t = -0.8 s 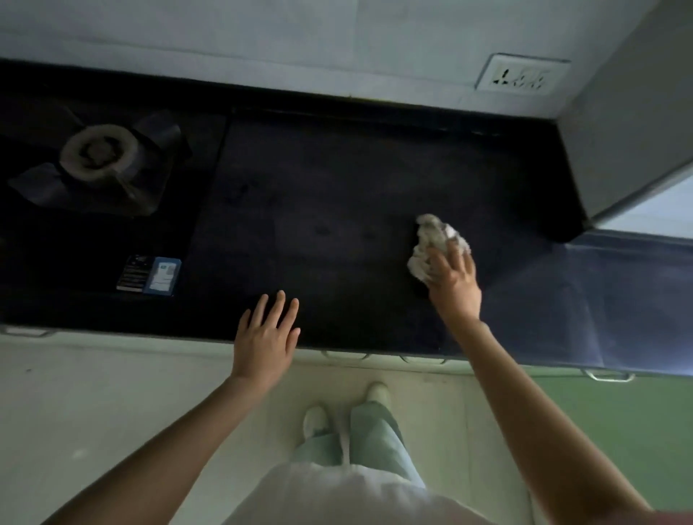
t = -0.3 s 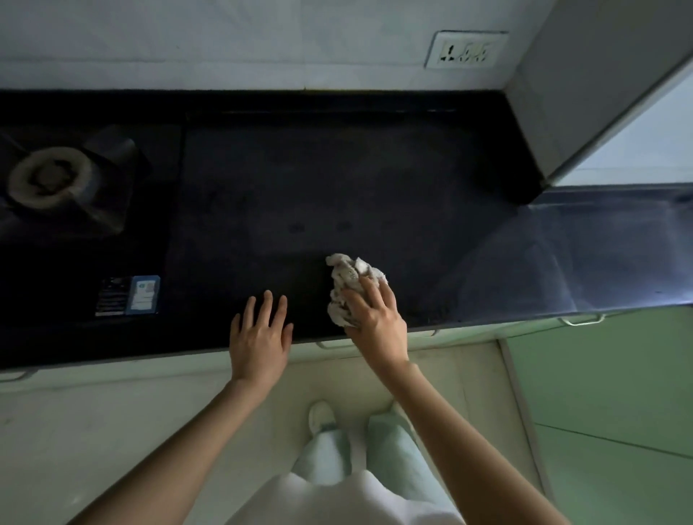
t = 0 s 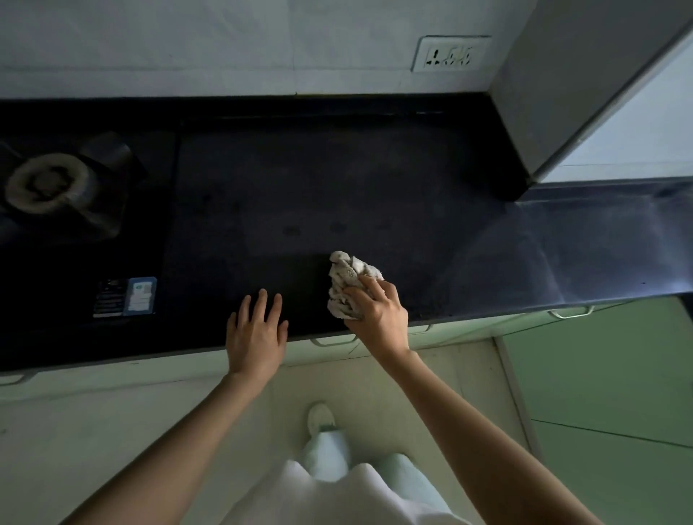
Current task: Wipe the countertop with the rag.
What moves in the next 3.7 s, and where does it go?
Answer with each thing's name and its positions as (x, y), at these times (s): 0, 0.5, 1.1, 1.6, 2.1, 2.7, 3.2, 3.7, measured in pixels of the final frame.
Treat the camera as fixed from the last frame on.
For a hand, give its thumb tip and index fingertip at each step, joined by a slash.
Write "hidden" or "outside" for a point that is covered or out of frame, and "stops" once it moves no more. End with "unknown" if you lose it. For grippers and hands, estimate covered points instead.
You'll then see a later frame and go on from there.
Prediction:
crumpled off-white rag: (352, 285) (383, 286) (659, 474) outside outside outside outside outside
left hand: (281, 331)/(273, 307) (283, 305)/(274, 286) (510, 397)/(495, 379) outside outside outside outside outside
right hand: (339, 315)/(347, 295) (377, 292)/(386, 270) (643, 480)/(662, 458) outside outside outside outside outside

